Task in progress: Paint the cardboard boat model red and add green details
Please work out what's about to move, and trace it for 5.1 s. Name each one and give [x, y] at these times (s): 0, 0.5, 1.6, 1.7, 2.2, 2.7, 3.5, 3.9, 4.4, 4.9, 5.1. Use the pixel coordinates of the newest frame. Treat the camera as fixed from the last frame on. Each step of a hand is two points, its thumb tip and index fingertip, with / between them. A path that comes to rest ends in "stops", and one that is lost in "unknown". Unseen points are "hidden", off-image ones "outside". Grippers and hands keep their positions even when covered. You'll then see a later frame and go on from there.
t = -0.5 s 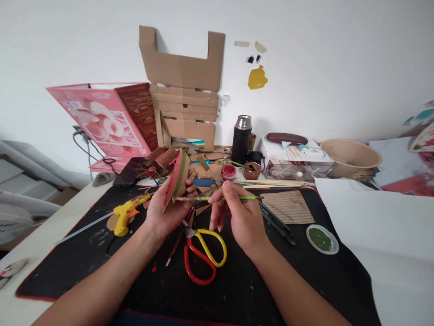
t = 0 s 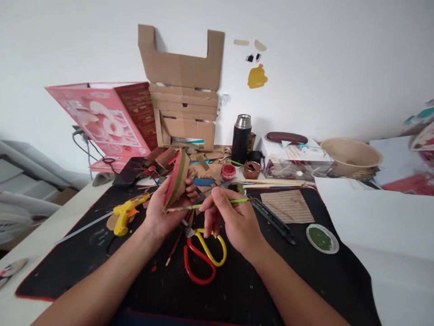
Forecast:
green-handled paintbrush: [207, 205] [208, 203] [204, 209] [205, 206] [217, 196] [203, 210] [210, 201] [208, 205] [218, 194] stops
left hand: [176, 175]/[186, 174] [176, 175]/[186, 172] [176, 176]/[186, 171] [177, 176]/[187, 172] [176, 175]/[187, 170] [176, 176]/[188, 172] [177, 175]/[188, 171] [177, 176]/[188, 173] [178, 176]/[193, 169] [179, 176]/[191, 169] [178, 175]/[188, 170]
right hand: [213, 186]/[202, 213] [216, 183]/[205, 209] [209, 189]/[199, 217] [211, 187]/[201, 213] [226, 177]/[212, 201] [207, 190]/[197, 219] [218, 181]/[206, 207] [214, 185]/[203, 211] [229, 175]/[215, 199] [229, 175]/[214, 199] [225, 177]/[212, 201]

